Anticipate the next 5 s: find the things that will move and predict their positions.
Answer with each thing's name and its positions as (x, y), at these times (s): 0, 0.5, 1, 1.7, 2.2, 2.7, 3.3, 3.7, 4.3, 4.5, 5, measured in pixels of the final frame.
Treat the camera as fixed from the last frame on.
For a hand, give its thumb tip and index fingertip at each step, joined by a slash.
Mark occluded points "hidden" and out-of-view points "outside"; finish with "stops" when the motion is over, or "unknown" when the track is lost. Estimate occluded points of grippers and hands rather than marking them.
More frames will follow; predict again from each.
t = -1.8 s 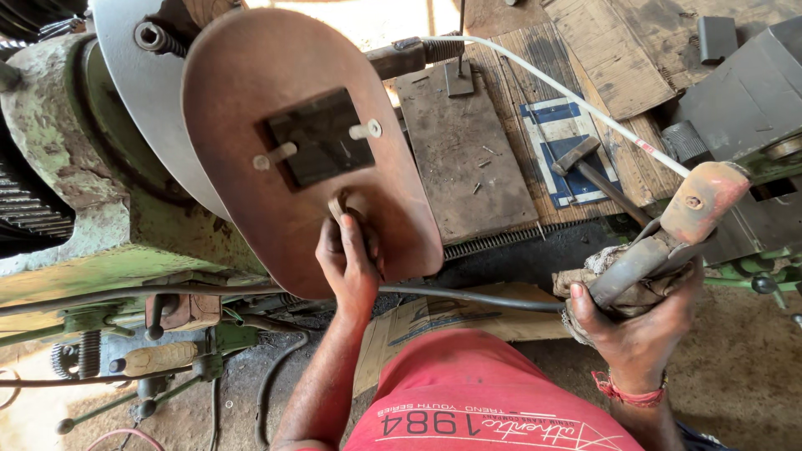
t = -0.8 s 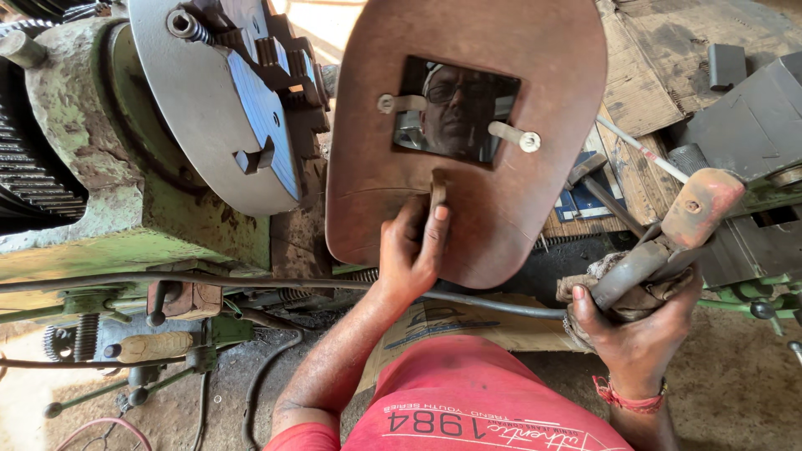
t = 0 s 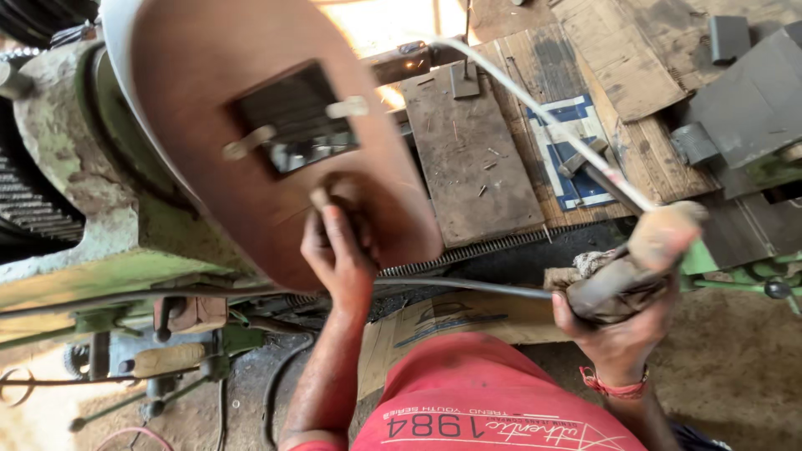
brown handheld welding shield: (288, 140) (254, 134) (306, 125) (457, 136) (454, 137) (451, 139) (309, 147) (258, 145) (389, 137) (453, 139) (460, 143)
welding electrode holder with rod and rag: (633, 266) (651, 244) (650, 240) (653, 243) (653, 241) (679, 225) (673, 267) (658, 248) (647, 239) stops
left hand: (331, 204)/(354, 217) (309, 198)/(333, 200) (348, 194)/(367, 197) (442, 218)/(438, 238) (440, 218)/(441, 234) (437, 217)/(435, 239) (353, 218)/(369, 217) (318, 213)/(344, 216) (402, 216)/(410, 222) (435, 223)/(436, 237) (441, 225)/(439, 246)
right hand: (560, 297)/(664, 256) (570, 288)/(670, 242) (566, 286)/(672, 241) (573, 288)/(671, 247) (570, 288)/(660, 243) (604, 274)/(674, 239) (573, 297)/(680, 256) (571, 291)/(677, 247) (567, 284)/(668, 242) stops

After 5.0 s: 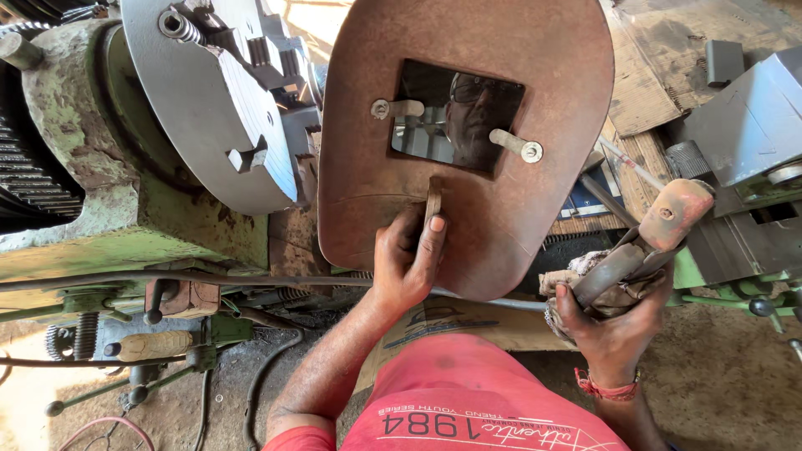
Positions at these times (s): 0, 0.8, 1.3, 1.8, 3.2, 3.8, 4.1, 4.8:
brown handheld welding shield: (461, 140) (458, 142) (458, 146) (454, 152) stops

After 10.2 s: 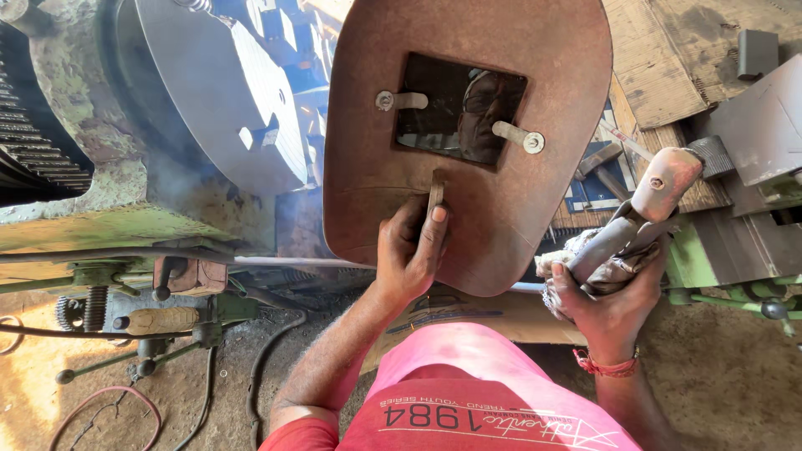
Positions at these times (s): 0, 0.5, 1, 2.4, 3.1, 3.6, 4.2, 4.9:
brown handheld welding shield: (464, 138) (466, 135) (470, 134) (473, 136) (476, 135) (475, 134) (464, 191) (492, 200)
welding electrode holder with rod and rag: (633, 218) (633, 215) (636, 213) (642, 213) (642, 211) (642, 210) (712, 270) (710, 283)
left hand: (440, 211)/(443, 227) (441, 207)/(443, 226) (444, 207)/(442, 230) (446, 210)/(446, 230) (448, 209)/(445, 231) (448, 208)/(446, 228) (461, 234)/(450, 240) (497, 213)/(482, 213)
right hand: (555, 268)/(647, 227) (555, 264)/(653, 226) (558, 264)/(652, 227) (561, 264)/(657, 227) (561, 261)/(661, 225) (561, 261)/(658, 226) (639, 299)/(689, 283) (651, 303)/(683, 289)

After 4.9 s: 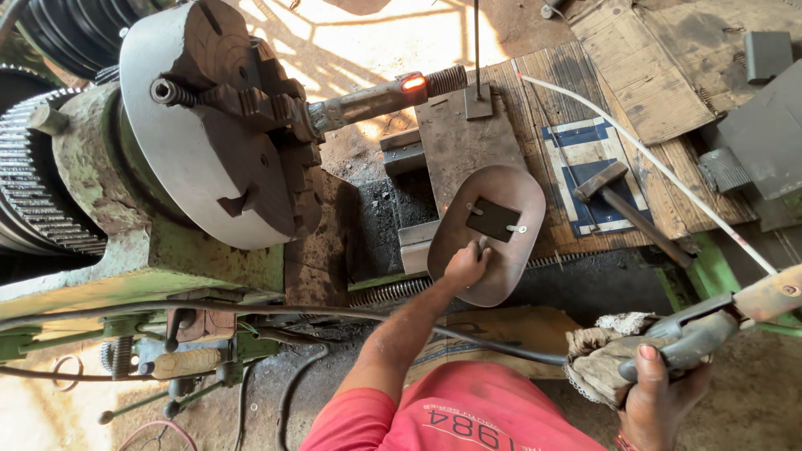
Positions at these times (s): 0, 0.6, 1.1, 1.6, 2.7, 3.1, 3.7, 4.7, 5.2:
brown handheld welding shield: (487, 234) (484, 230) (484, 230) (484, 230) (486, 237) (487, 235) (353, 197) (463, 172) (458, 173)
welding electrode holder with rod and rag: (714, 326) (695, 264) (682, 232) (697, 242) (675, 272) (684, 279) (660, 242) (628, 225) (629, 221)
round steel lathe chuck: (219, 125) (218, 121) (217, 131) (232, 141) (201, 151) stops
left hand: (493, 247)/(480, 247) (245, 149)/(165, 122) (228, 146)/(165, 95) (214, 79)/(167, 50) (501, 246)/(486, 227) (496, 232)/(485, 245) (369, 250)/(385, 253) (433, 260)/(433, 262) (432, 257)/(434, 269)
right hand: (648, 350)/(689, 330) (612, 298)/(692, 267) (598, 273)/(685, 232) (616, 292)/(689, 251) (586, 323)/(680, 277) (592, 333)/(678, 287) (579, 297)/(667, 255) (552, 284)/(647, 233) (554, 282)/(647, 233)

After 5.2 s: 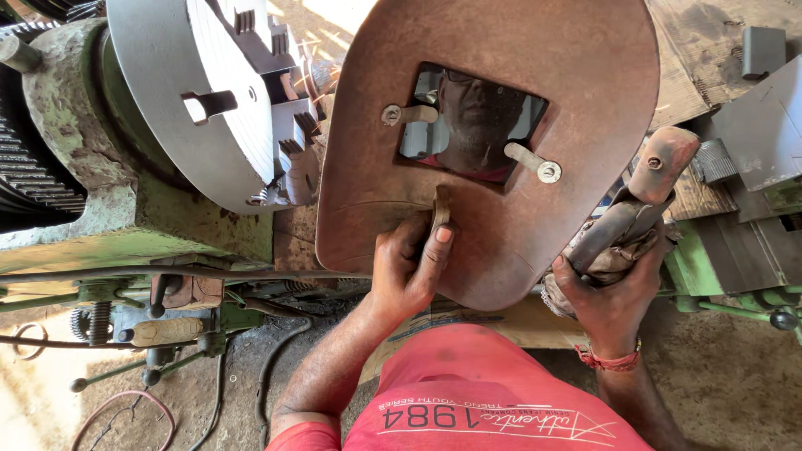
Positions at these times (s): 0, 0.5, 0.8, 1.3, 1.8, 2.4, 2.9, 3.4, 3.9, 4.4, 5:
brown handheld welding shield: (480, 144) (480, 147) (476, 148) (475, 149) (475, 152) (471, 155) (471, 161) (473, 164) stops
left hand: (445, 229)/(445, 241) (445, 230)/(445, 242) (443, 230)/(446, 240) (441, 229)/(441, 242) (440, 232)/(446, 239) (440, 233)/(446, 243) (438, 237)/(442, 252) (439, 240)/(444, 252) (438, 242)/(444, 252) (436, 243)/(438, 261) (438, 245)/(436, 264)

